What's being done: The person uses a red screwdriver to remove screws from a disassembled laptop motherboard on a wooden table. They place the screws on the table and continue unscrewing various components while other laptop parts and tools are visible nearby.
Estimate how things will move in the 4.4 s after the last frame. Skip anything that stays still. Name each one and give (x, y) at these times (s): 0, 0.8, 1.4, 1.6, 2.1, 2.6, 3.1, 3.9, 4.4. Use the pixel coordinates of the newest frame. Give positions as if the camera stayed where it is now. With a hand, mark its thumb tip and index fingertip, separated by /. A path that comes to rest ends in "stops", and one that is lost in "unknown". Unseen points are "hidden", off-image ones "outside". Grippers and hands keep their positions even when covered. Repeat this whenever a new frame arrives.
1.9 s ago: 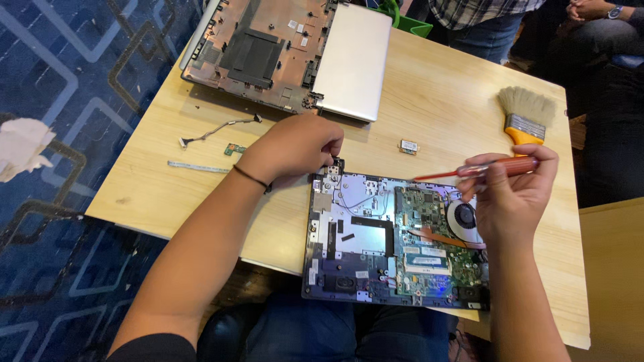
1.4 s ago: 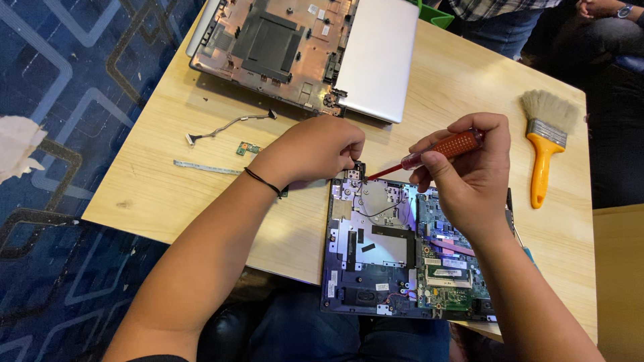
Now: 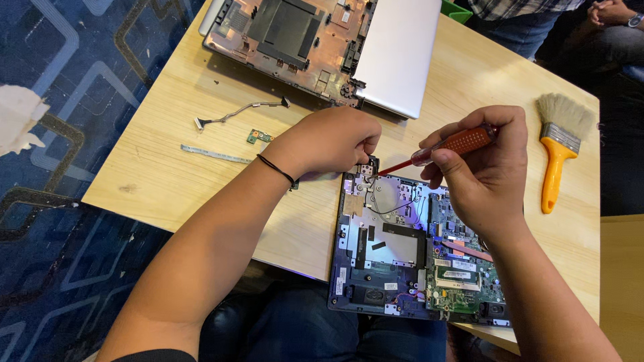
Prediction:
red screwdriver: (439, 151) (426, 144) (395, 157) (394, 158) (399, 156) (404, 154) (398, 151) (425, 134) (419, 141)
left hand: (359, 156)/(358, 156) (358, 158)/(358, 157) (359, 148)/(368, 154) (395, 160)/(391, 160) (398, 157)/(410, 146) (400, 160)/(417, 157) (398, 155)/(403, 149) (364, 169)/(376, 159) (309, 172)/(315, 186)
right hand: (435, 148)/(471, 129) (423, 144)/(454, 124) (416, 150)/(427, 144) (452, 168)/(391, 137) (437, 156)/(389, 125) (442, 162)/(397, 135) (426, 149)/(400, 142) (441, 126)/(442, 119) (430, 132)/(430, 128)

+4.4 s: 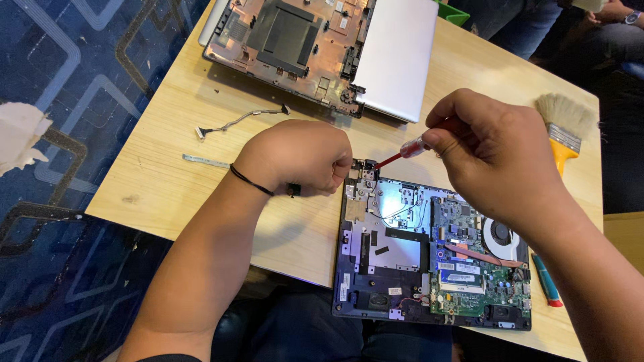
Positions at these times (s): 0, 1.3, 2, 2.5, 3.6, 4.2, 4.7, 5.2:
red screwdriver: (421, 145) (414, 150) (404, 153) (407, 151) (400, 151) (433, 148) (477, 147) hidden
left hand: (312, 178)/(318, 191) (308, 174)/(311, 187) (393, 157)/(414, 145) (416, 166)/(416, 147) (400, 177)/(407, 151) (376, 158)/(396, 149) (353, 176)/(354, 176) (308, 166)/(314, 181)
right hand: (431, 136)/(431, 132) (427, 149)/(432, 137) (444, 157)/(432, 147) (455, 171)/(413, 136) (406, 154)/(419, 139) (483, 156)/(442, 143) (519, 145)/(501, 141) unknown

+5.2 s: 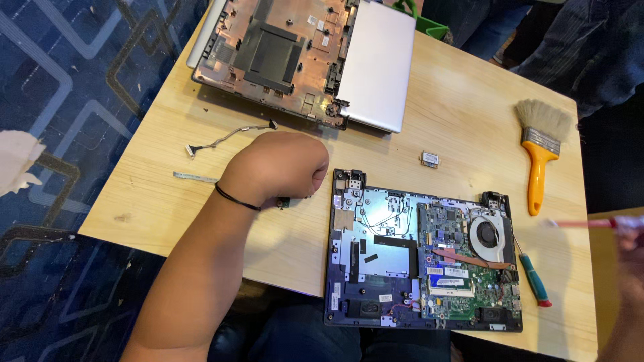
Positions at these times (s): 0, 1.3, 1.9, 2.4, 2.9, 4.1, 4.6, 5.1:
red screwdriver: hidden (576, 189) (564, 189) (555, 192) (536, 187) (554, 189) (554, 191) (614, 165)
left hand: (293, 178)/(301, 193) (463, 212)/(468, 199) (456, 206)/(470, 202) (483, 202)/(492, 191) (548, 203)/(534, 202) (559, 208)/(554, 194) (558, 208)/(544, 190) (512, 178)/(515, 184)

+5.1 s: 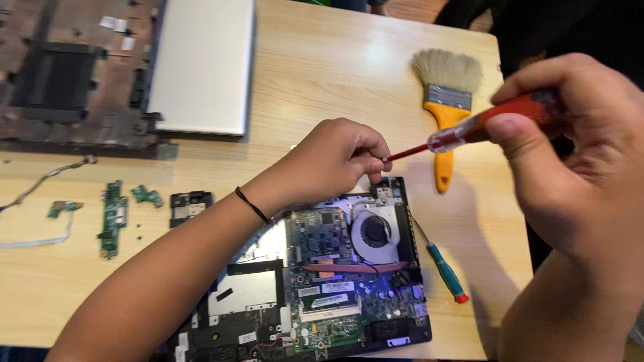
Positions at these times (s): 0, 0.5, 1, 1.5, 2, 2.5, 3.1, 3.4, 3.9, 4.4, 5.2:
red screwdriver: (467, 132) (467, 142) (418, 169) (386, 198) (370, 206) (392, 174) (481, 155) (483, 159) (472, 168) (441, 171) (443, 160)
left hand: (383, 164)/(389, 171) (150, 239)/(154, 237) (133, 262)/(132, 253) (287, 250)/(297, 241) (293, 247)/(289, 253) (162, 211)/(165, 217) (30, 171)/(37, 170) (19, 171)/(28, 170) (323, 240)/(329, 227) (365, 194)/(369, 178) (400, 185)/(417, 172)
right hand: (497, 113)/(502, 100) (558, 100)/(550, 78) (459, 139)/(454, 122) (426, 175)/(421, 147) (408, 180)/(399, 160) (421, 158)/(425, 139) (511, 117)/(541, 107) (502, 124)/(542, 107) (476, 159)/(509, 124) (441, 171)/(472, 128) (435, 162)/(467, 131)

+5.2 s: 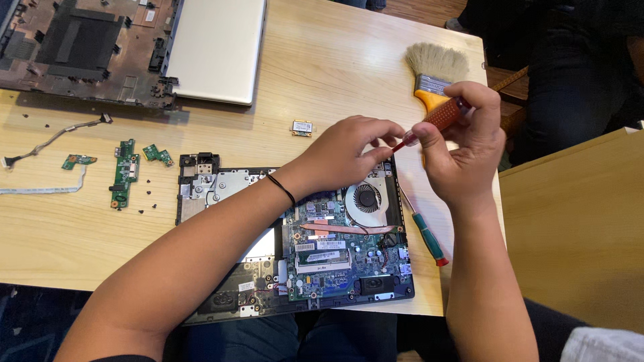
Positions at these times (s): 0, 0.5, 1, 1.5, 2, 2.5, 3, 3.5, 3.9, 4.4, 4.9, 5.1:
red screwdriver: (429, 125) (401, 130) (419, 129) (414, 132) (417, 126) (416, 132) (430, 124) (457, 114) (455, 138) (473, 131) (502, 267) (487, 276)
left hand: (389, 152)/(405, 140) (397, 144)/(405, 141) (405, 149)/(420, 122) (403, 150)/(413, 140) (398, 153)/(404, 134) (398, 148)/(411, 131) (376, 141)/(396, 127) (368, 140)/(369, 132) (31, 31)/(15, 32) (29, 138)/(57, 141) (30, 128)/(36, 123) (154, 208)/(162, 192)
right hand: (421, 121)/(450, 96) (414, 129)/(405, 116) (451, 130)/(420, 109) (424, 128)/(413, 100) (424, 123)/(431, 86) (419, 130)/(424, 100) (441, 112)/(457, 92) (510, 91)/(512, 84) (506, 81)/(474, 89) (492, 131)/(493, 94) (524, 263)/(558, 236) (503, 275)/(551, 257)

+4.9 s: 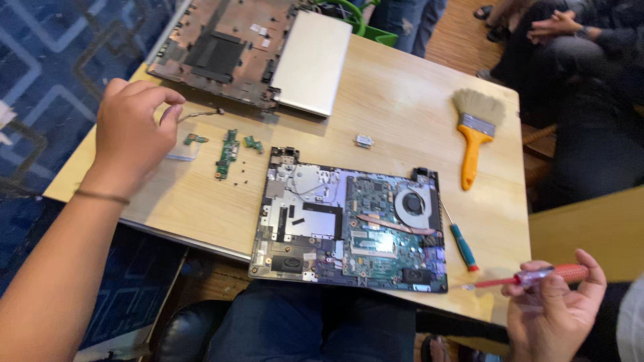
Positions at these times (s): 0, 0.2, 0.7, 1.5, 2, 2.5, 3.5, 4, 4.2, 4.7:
red screwdriver: (529, 278) (517, 280) (443, 297) (421, 269) (425, 272) (409, 261) (405, 262) (380, 271) (386, 261) (384, 258)
left hand: (178, 110)/(183, 107) (259, 180)/(269, 168) (353, 283)/(351, 245) (328, 260)/(334, 259) (337, 261)/(335, 267) (333, 257)/(343, 253) (343, 263)/(344, 257) (362, 257)/(378, 233) (385, 269)/(407, 247) (396, 278)/(404, 259)
right hand: (549, 273)/(581, 256) (531, 277)/(574, 269) (452, 298)/(505, 292) (429, 267)/(474, 257) (437, 267)/(481, 256) (410, 257)/(459, 236) (403, 268)/(431, 242) (388, 265)/(409, 267) (420, 280)/(401, 269) (422, 288)/(379, 264)

